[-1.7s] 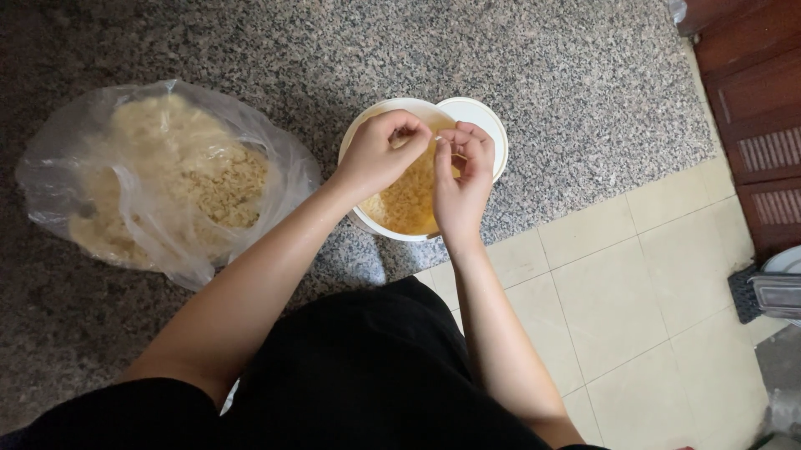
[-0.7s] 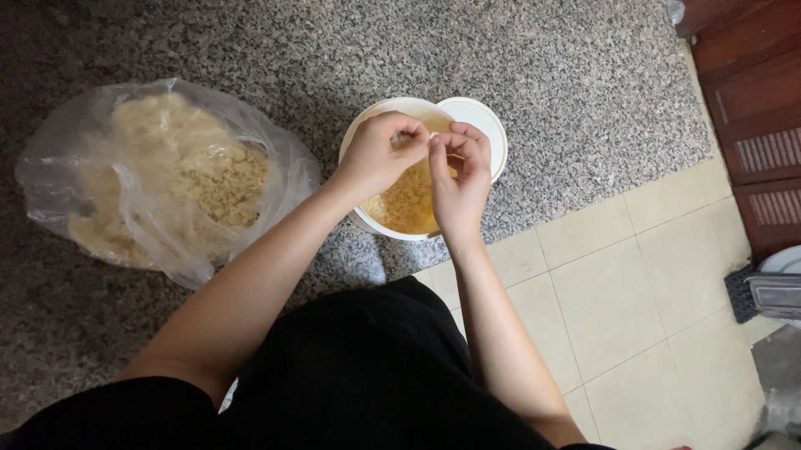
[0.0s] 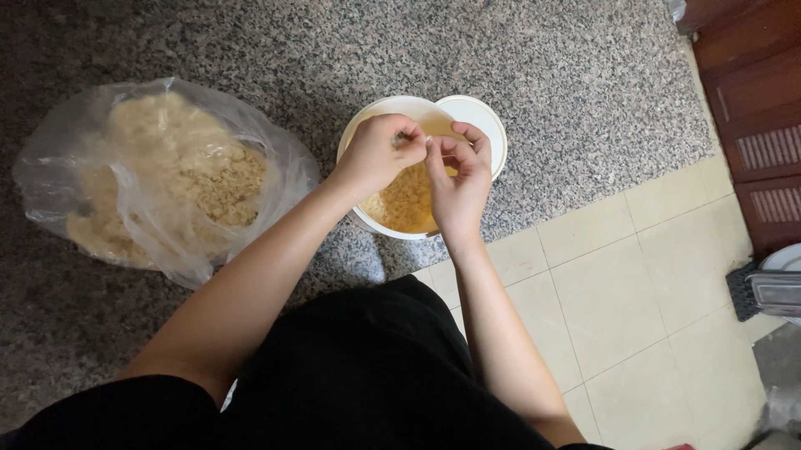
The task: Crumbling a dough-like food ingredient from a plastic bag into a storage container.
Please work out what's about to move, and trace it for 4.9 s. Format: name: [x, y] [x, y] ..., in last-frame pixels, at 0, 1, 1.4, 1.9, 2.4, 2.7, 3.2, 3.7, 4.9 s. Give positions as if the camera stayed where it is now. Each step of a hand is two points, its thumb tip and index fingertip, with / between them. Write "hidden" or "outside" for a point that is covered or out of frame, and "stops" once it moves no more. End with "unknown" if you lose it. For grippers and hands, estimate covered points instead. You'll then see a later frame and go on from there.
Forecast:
small clump of pale stringy food: [427, 139] [430, 138] [423, 137] [411, 138] [416, 135] [432, 140] [437, 141] [410, 138] [429, 134]
left hand: [427, 148]/[421, 143] [426, 148]/[420, 143] [427, 141]/[426, 135] [404, 112]/[419, 106] [414, 139]/[425, 114] [430, 143]/[430, 141] [428, 141]/[429, 136] [400, 119]/[421, 111] [424, 137]/[422, 133]
right hand: [431, 144]/[431, 145] [446, 142]/[446, 148] [447, 141]/[447, 138] [440, 144]/[447, 137] [435, 142]/[436, 145] [450, 135]/[448, 135] [484, 143]/[477, 136] [426, 150]/[425, 136] [439, 139]/[442, 138]

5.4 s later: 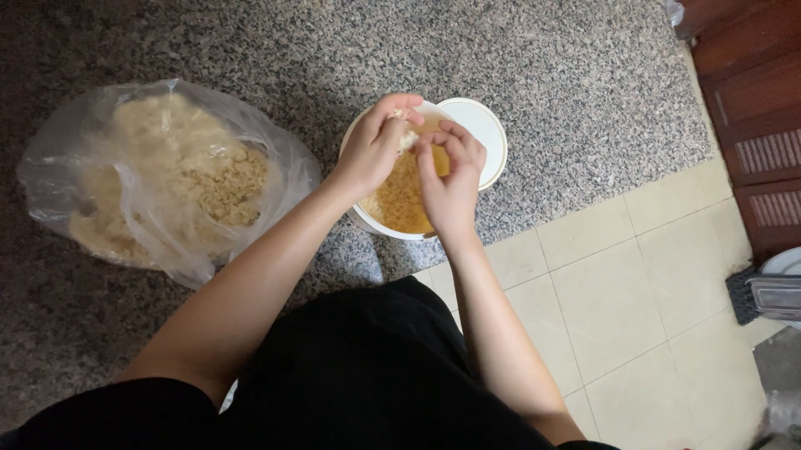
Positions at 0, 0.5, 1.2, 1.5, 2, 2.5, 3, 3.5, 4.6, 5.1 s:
small clump of pale stringy food: [408, 136] [406, 131] [409, 140] [420, 136] [427, 135] [425, 132] [425, 134] [429, 140] [438, 137] [438, 129]
left hand: [397, 118]/[418, 103] [407, 144]/[416, 98] [400, 123]/[415, 99] [413, 140]/[418, 103] [414, 139]/[426, 117] [416, 137]/[426, 115] [415, 134]/[424, 114] [417, 134]/[425, 114] [434, 147]/[432, 143] [431, 140]/[426, 136]
right hand: [422, 145]/[421, 144] [421, 144]/[424, 143] [412, 148]/[415, 140] [432, 138]/[430, 142] [461, 138]/[459, 135] [430, 142]/[435, 140] [455, 141]/[463, 138] [458, 138]/[456, 142] [445, 136]/[444, 141] [438, 140]/[438, 139]

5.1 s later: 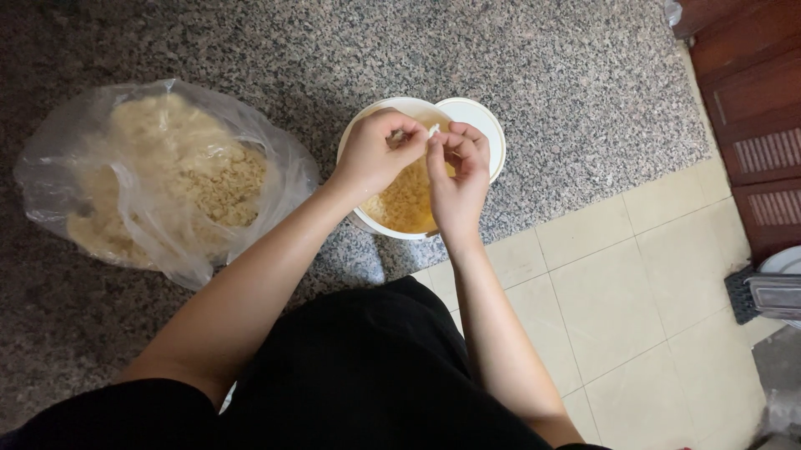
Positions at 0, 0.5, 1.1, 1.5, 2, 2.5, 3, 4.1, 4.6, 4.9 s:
small clump of pale stringy food: [433, 130] [426, 128] [430, 131] [430, 130] [431, 133] [409, 135] [407, 132] [438, 136] stops
left hand: [426, 141]/[421, 137] [420, 136]/[417, 135] [422, 142]/[421, 137] [422, 140]/[420, 137] [419, 138]/[417, 135] [401, 132]/[422, 113] [408, 145]/[409, 94] [431, 156]/[428, 151] [431, 152]/[428, 142] [431, 155]/[427, 150]
right hand: [433, 141]/[433, 140] [458, 141]/[453, 145] [429, 142]/[430, 143] [435, 141]/[433, 144] [450, 141]/[449, 144] [450, 140]/[436, 145] [417, 146]/[421, 139] [447, 138]/[447, 139] stops

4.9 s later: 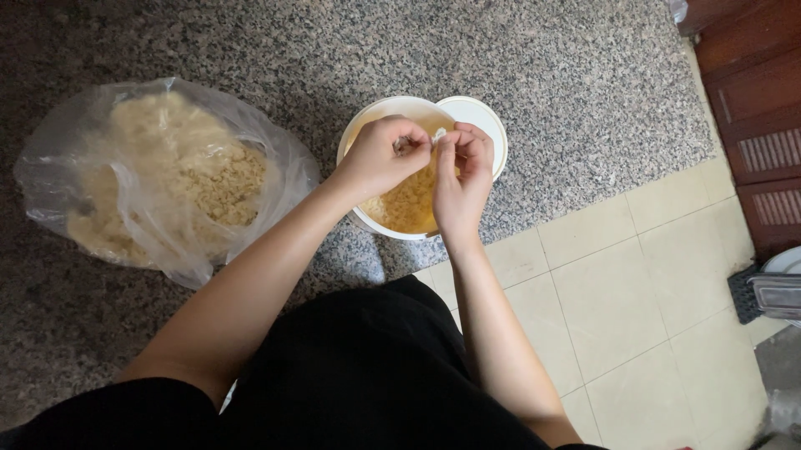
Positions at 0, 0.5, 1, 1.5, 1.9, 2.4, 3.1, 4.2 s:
small clump of pale stringy food: [438, 134] [435, 134] [431, 132] [429, 131] [426, 133] [432, 136] [411, 133] [414, 132]
left hand: [432, 153]/[428, 147] [434, 155]/[429, 153] [429, 148]/[425, 145] [429, 146]/[424, 142] [424, 146]/[420, 143] [422, 143]/[416, 139] [410, 139]/[412, 93] [416, 141]/[411, 93]
right hand: [447, 136]/[443, 139] [443, 137]/[441, 141] [446, 138]/[443, 140] [433, 144]/[432, 146] [427, 145]/[428, 144] [454, 140]/[453, 143] [444, 144]/[439, 137] [442, 142]/[452, 137]

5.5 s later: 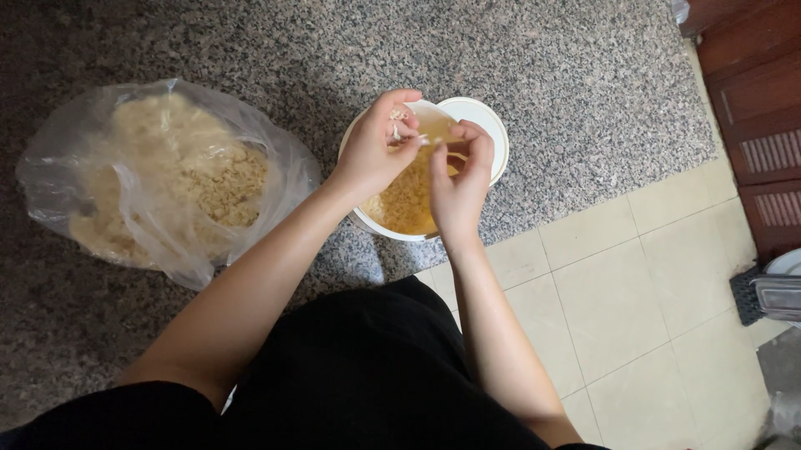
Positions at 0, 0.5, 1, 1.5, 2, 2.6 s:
small clump of pale stringy food: [413, 135] [405, 129] [405, 141] [431, 141] [430, 145] [418, 130]
left hand: [416, 145]/[415, 94] [401, 140]/[410, 90] [400, 153]/[417, 85] [427, 146]/[424, 138] [426, 152]/[420, 151] [397, 138]/[423, 110]
right hand: [441, 143]/[450, 132] [441, 142]/[445, 136] [404, 154]/[414, 154] [431, 146]/[434, 150] [433, 148]/[434, 152] [439, 152]/[440, 151]

